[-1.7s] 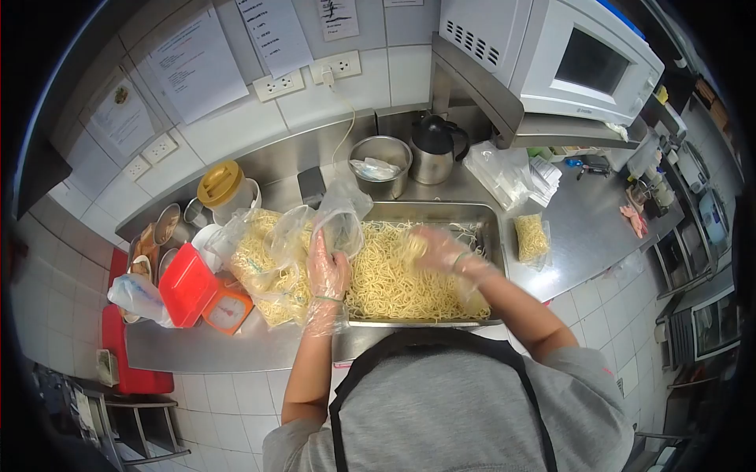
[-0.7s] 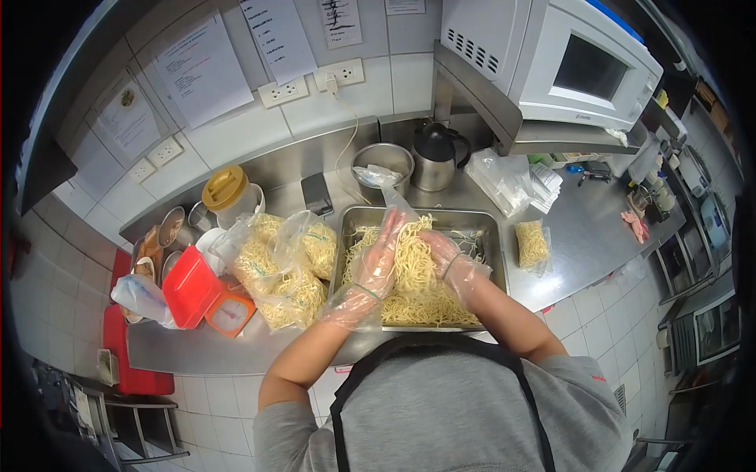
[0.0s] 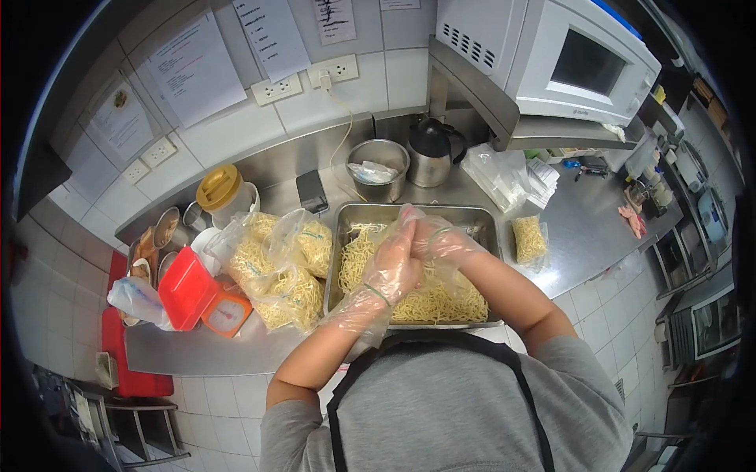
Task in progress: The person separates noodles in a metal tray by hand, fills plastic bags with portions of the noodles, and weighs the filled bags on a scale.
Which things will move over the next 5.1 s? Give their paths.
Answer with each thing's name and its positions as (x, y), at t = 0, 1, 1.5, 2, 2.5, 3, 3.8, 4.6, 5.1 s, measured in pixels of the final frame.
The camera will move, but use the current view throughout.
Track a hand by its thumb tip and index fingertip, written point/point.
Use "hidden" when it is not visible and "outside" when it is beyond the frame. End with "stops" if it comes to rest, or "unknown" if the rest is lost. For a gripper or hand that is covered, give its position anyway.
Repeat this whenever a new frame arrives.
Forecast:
clear plastic portion bag: (416, 242) (392, 240) (380, 242) (378, 239) (378, 232) (185, 229) (183, 300) (165, 285) (263, 325)
left hand: (412, 259)/(410, 211) (386, 240)/(380, 219) (370, 226)/(358, 228) (355, 244)/(358, 213) (362, 240)/(368, 202) (142, 217)/(144, 182) (184, 324)/(166, 306) (146, 300)/(131, 273) (247, 304)/(247, 290)
right hand: (400, 243)/(401, 230) (395, 234)/(389, 213) (429, 233)/(429, 205) (398, 217)/(393, 202) (420, 194)/(415, 185) (428, 254)/(428, 243) stops

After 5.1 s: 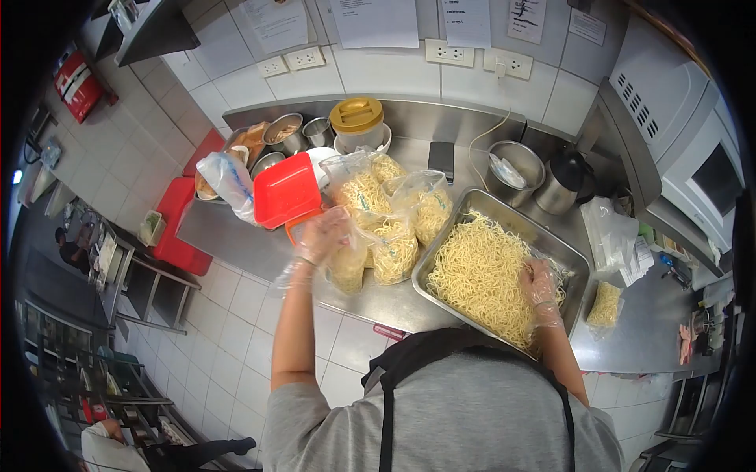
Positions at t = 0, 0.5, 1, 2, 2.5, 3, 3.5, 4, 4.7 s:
clear plastic portion bag: (344, 257) (353, 241) (343, 255) stops
clear plastic portion bag: hidden hidden hidden (237, 179) (228, 168) (227, 161) (221, 160) (223, 162) (164, 128)
left hand: (340, 232)/(347, 219) (365, 254)/(350, 229) (281, 196)/(271, 176) (235, 154)/(225, 157) (203, 134)/(203, 138) (218, 133)/(211, 135) (203, 128)/(200, 131) (199, 136)/(198, 140) (115, 129)/(126, 120)
right hand: (526, 272)/(528, 262) (525, 271)/(528, 263) (525, 272)/(527, 264) (527, 273)/(528, 267) (527, 274)/(528, 266) (526, 275)/(529, 265) (376, 192)/(371, 176) (249, 171)/(253, 152) (228, 146)/(239, 96)

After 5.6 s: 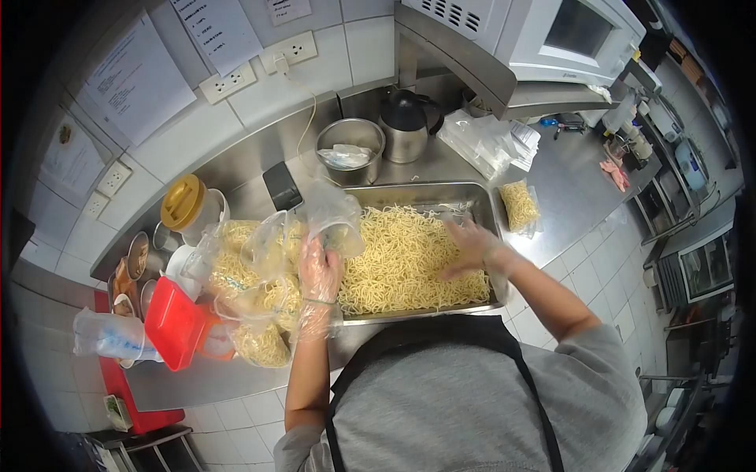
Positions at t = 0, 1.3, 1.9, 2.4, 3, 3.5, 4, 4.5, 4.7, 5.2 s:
clear plastic portion bag: (333, 219) (350, 216) (393, 215) (390, 232) (397, 243) (400, 240) (390, 243) (382, 243) stops
heap of yellow noodles: (408, 260) (415, 243) (404, 253) (403, 250) (374, 274) stops
left hand: (325, 248)/(321, 225) (332, 237)/(338, 206) (411, 240)/(402, 205) (401, 237)/(389, 208) (410, 253)/(395, 208) (395, 256)/(393, 217) (379, 261)/(383, 225) (372, 264)/(369, 225) (368, 260)/(368, 215) (363, 256)/(369, 217)
right hand: (442, 276)/(444, 218) (434, 215)/(421, 185) (402, 229)/(400, 227) (393, 240)/(392, 218) (413, 252)/(423, 240) (414, 249)/(408, 197) (415, 239)/(398, 210) (401, 252)/(392, 199) (401, 254)/(393, 209) (404, 238)/(384, 212)

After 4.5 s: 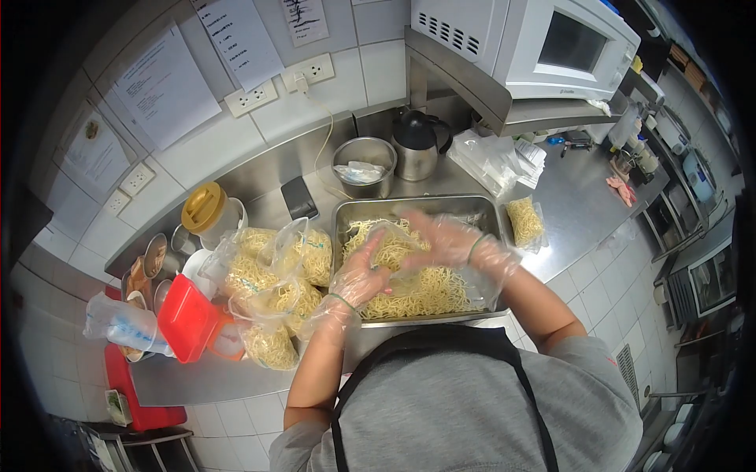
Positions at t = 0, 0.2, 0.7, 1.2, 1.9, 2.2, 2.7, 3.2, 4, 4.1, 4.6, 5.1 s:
clear plastic portion bag: (391, 254) (393, 253) (388, 256) (212, 262) (175, 330) (184, 338) (184, 338) (184, 335) (175, 326) (174, 323) (179, 332) (179, 332)
left hand: (380, 271)/(380, 235) (377, 266)/(379, 225) (372, 263)/(380, 228) (153, 285)/(142, 231) (182, 358)/(154, 352) (264, 356)/(240, 352) (282, 347)/(257, 340) (182, 368)/(160, 356) (167, 357)/(142, 333) (164, 357)/(141, 334) (184, 421)/(165, 405) (190, 407)/(172, 391)
right hand: (408, 259)/(401, 211) (408, 262)/(401, 220) (410, 246)/(393, 221) (423, 256)/(416, 247) (424, 259)/(413, 249) (424, 258)/(413, 249) (425, 260)/(412, 250) (344, 266)/(328, 262) (149, 326)/(144, 327) (125, 317)/(122, 314) (97, 145)/(100, 132) (321, 264)/(289, 259)

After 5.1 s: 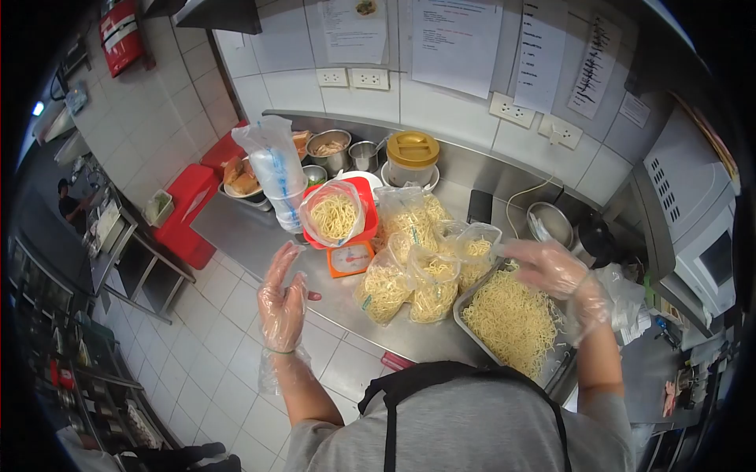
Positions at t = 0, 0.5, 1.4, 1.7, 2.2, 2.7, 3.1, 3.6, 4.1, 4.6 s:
clear plastic portion bag: (334, 215) (334, 215) (334, 215) (334, 215) (334, 215) (334, 215) (338, 215) (386, 151) (455, 187) (444, 190)
heap of yellow noodles: (512, 321) (512, 321) (512, 321) (512, 321) (502, 321) (504, 326) (513, 327) (513, 324) (516, 321) (536, 320)
left hand: (300, 277)/(299, 249) (270, 303)/(265, 279) (306, 289)/(305, 264) (340, 281)/(342, 255) (356, 267)/(358, 242) (309, 270)/(304, 248) (333, 224)/(328, 204) (396, 133)/(400, 103) (453, 156)/(459, 156) (443, 166)/(445, 160)
right hand: (522, 274)/(503, 251) (333, 209)/(333, 202) (594, 117)/(585, 112) (557, 292)/(555, 265) (503, 311)/(509, 284) (509, 329)/(516, 280) (519, 304)/(514, 292) (507, 332)/(521, 301) (507, 333)/(521, 301) (546, 314)/(548, 278)

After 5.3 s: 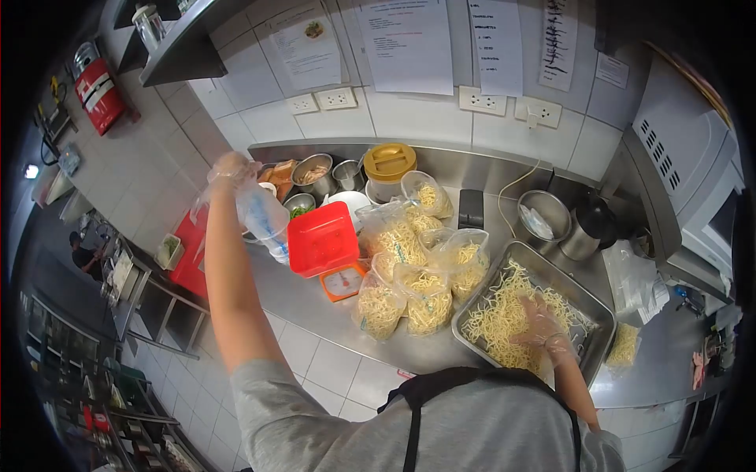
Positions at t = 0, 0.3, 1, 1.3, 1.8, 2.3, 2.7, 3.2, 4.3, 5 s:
clear plastic portion bag: (259, 206) (251, 201) (497, 243) (557, 272) (504, 257) (517, 256) (550, 281) (529, 281) (546, 296) (547, 298)
heap of yellow noodles: (510, 321) (511, 321) (541, 342) (541, 342) (527, 327) (533, 332) (545, 339) (535, 345) (550, 330) (535, 348)
left hand: (260, 165)/(245, 166) (243, 145)/(233, 150) (479, 175)/(469, 166) (549, 269)/(553, 252) (488, 274)/(486, 250) (498, 269)/(507, 245) (535, 304)/(558, 285) (530, 291)/(533, 256) (550, 308)/(561, 269) (540, 297)/(552, 257)
right hand: (512, 343)/(525, 295) (512, 342)/(527, 295) (507, 306)/(536, 237) (576, 264)/(582, 247) (500, 331)/(522, 283) (534, 319)/(538, 297) (547, 303)/(538, 299) (530, 284)/(520, 271) (554, 291)/(546, 285) (550, 280)/(555, 274)

